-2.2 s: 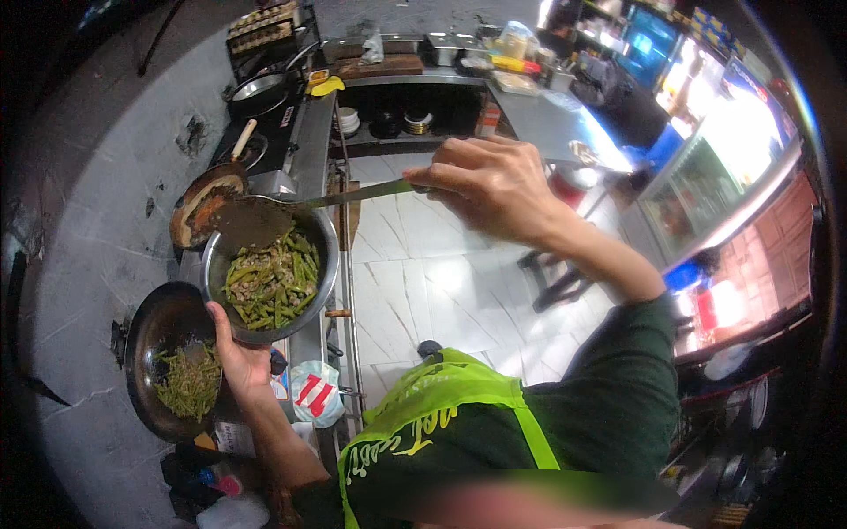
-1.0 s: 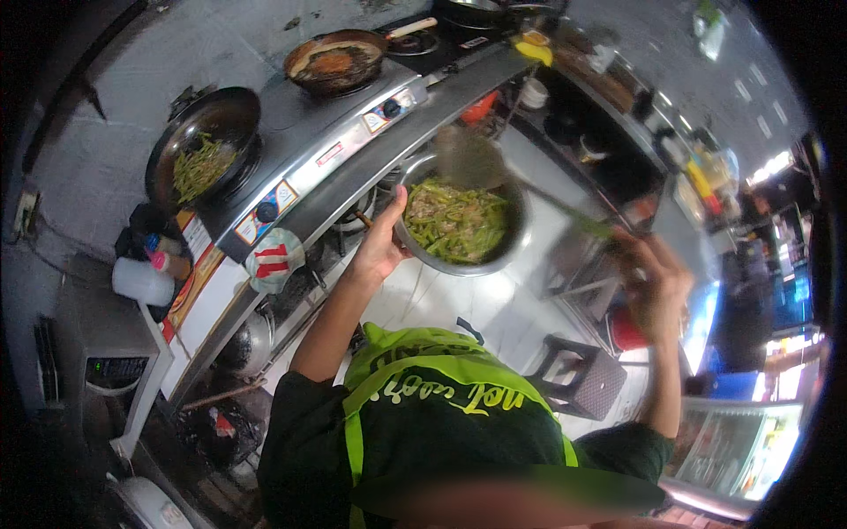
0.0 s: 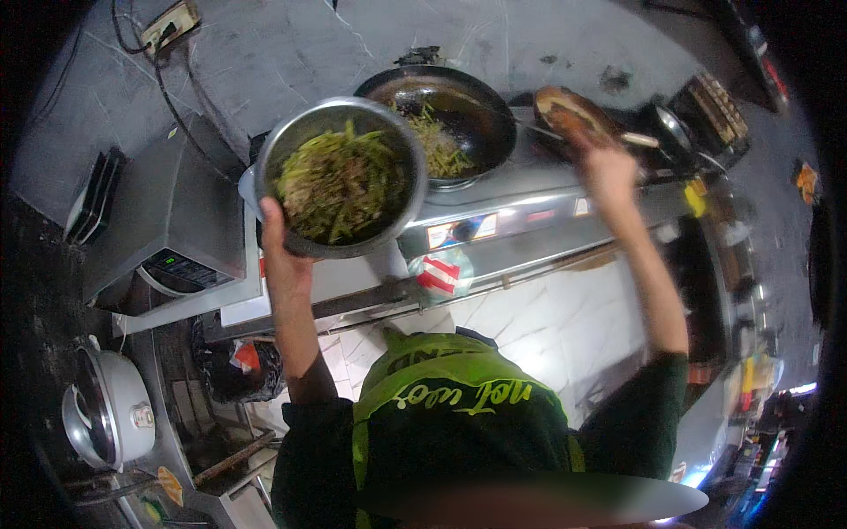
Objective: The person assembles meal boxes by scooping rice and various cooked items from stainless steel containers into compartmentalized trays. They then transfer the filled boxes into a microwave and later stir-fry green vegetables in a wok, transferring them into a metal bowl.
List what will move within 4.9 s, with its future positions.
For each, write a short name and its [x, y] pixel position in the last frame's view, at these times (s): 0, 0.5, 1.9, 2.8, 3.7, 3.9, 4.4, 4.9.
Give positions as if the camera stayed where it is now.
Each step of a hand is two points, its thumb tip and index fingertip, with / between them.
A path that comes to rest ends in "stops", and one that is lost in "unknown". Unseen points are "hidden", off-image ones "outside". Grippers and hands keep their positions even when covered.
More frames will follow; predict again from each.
steel bowl of green beans: [339, 177] [293, 221] [302, 200] [335, 176] [320, 155] [272, 157] [267, 190] [292, 192]
long metal spatula: [510, 122] [459, 114] [486, 169] [450, 152] [428, 146] [479, 102] [460, 184] [468, 201]
left hand: [265, 204]/[291, 187] [233, 265]/[251, 248] [243, 242]/[261, 226] [267, 194]/[289, 185] [246, 174]/[275, 164] [209, 191]/[235, 174] [203, 225]/[225, 206] [220, 230]/[240, 211]
right hand: [579, 156]/[571, 132] [500, 112]/[488, 101] [540, 177]/[528, 170] [557, 163]/[549, 139] [530, 183]/[530, 150] [536, 167]/[539, 144] [502, 211]/[504, 198] [600, 234]/[603, 239]

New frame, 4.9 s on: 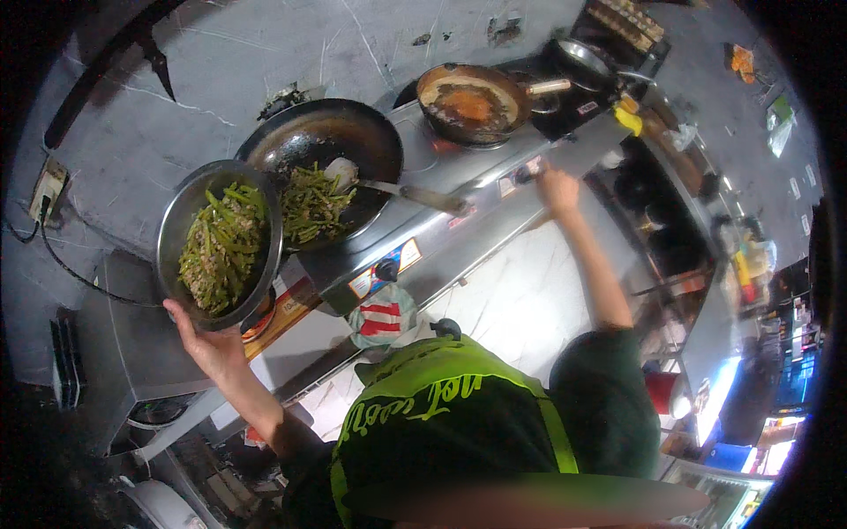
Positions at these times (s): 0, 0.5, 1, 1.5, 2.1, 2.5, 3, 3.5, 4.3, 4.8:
steel bowl of green beans: [220, 245] [264, 231] [276, 237] [229, 275] [198, 304] [207, 304] [216, 287] [261, 236] [261, 241] [271, 238]
long metal spatula: [390, 189] [390, 189] [390, 189] [376, 174] [417, 162] [385, 198] [401, 167] [341, 179] [348, 193] [348, 224]
left hand: [168, 304]/[182, 281] [210, 298]/[221, 275] [227, 308]/[235, 279] [187, 342]/[199, 309] [163, 357]/[179, 333] [171, 355]/[185, 328] [172, 334]/[185, 310] [199, 268]/[224, 250] [202, 281]/[226, 261] [206, 275]/[232, 251]
right hand: [536, 170]/[542, 175] [516, 185]/[524, 182] [456, 163]/[457, 157] [440, 188]/[424, 172] [472, 172]/[466, 160] [459, 196]/[452, 195] [492, 190]/[481, 179] [493, 206]/[464, 168] [511, 231]/[485, 193] [497, 242]/[466, 208]

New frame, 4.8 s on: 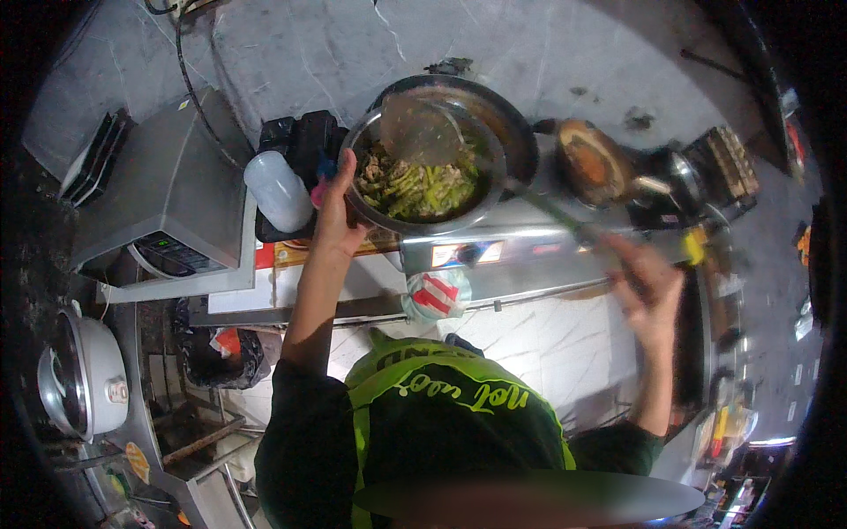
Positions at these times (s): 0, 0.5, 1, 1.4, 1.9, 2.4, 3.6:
steel bowl of green beans: [423, 164] [420, 164] [349, 143] [312, 159] [404, 152] [613, 272] [717, 343]
long metal spatula: [523, 192] [531, 157] [560, 165] [507, 175] [517, 186] hidden hidden
left hand: [346, 153]/[372, 152] [345, 155]/[365, 151] [275, 152]/[308, 146] [246, 175]/[275, 168] [313, 149]/[344, 141] [594, 218]/[587, 222] [715, 323]/[711, 328]
right hand: [618, 268]/[616, 231] [621, 265]/[626, 226] [611, 226]/[616, 205] [547, 216]/[550, 199] [552, 211]/[552, 207] [642, 299]/[658, 279] [717, 367]/[715, 366]

